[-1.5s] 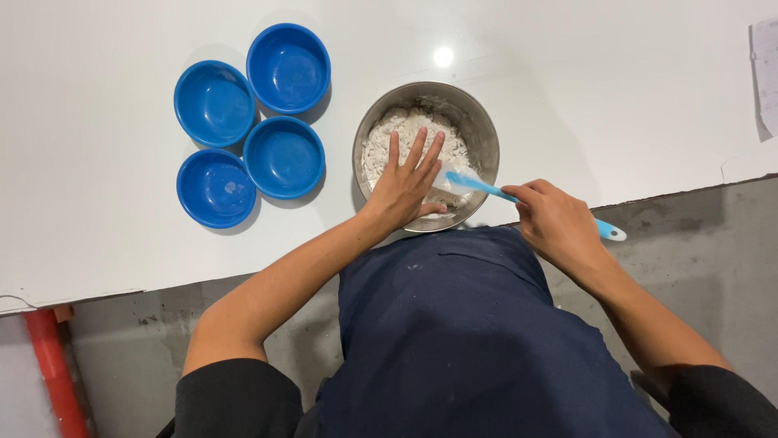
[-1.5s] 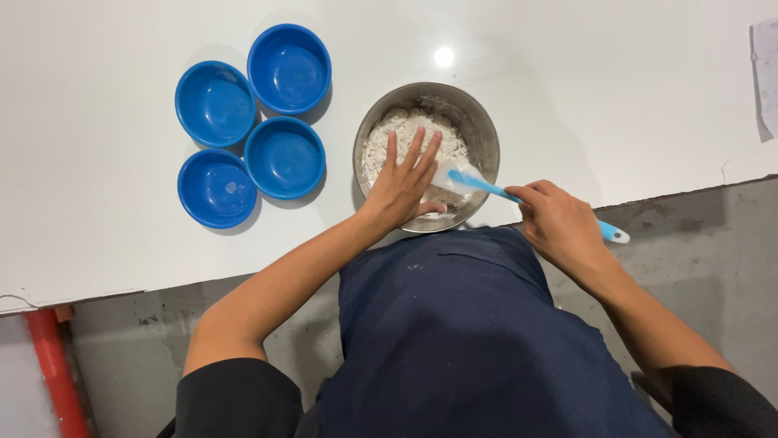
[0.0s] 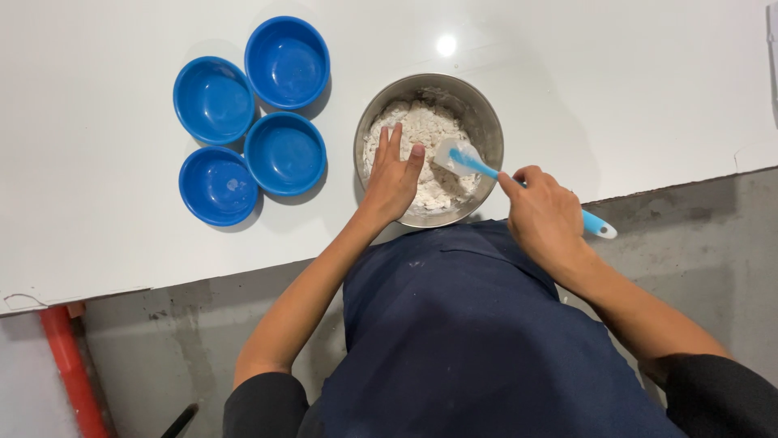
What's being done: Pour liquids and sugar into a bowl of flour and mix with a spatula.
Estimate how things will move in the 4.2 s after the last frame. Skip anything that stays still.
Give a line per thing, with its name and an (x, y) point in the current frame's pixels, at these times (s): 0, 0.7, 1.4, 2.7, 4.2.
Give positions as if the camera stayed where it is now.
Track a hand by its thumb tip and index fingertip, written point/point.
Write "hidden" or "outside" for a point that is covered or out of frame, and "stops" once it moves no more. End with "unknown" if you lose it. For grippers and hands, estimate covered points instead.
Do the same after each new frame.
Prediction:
blue spatula with translucent white head: (523, 187) (514, 182) (505, 180) (515, 201) (335, 185)
left hand: (418, 148)/(422, 178) (404, 137)/(398, 134) (381, 137)/(407, 139) (367, 183)/(361, 182) (287, 212)/(280, 212)
right hand: (521, 200)/(501, 175) (514, 195)/(507, 171) (508, 197)/(501, 170) (518, 212)/(510, 190) (351, 202)/(338, 175)

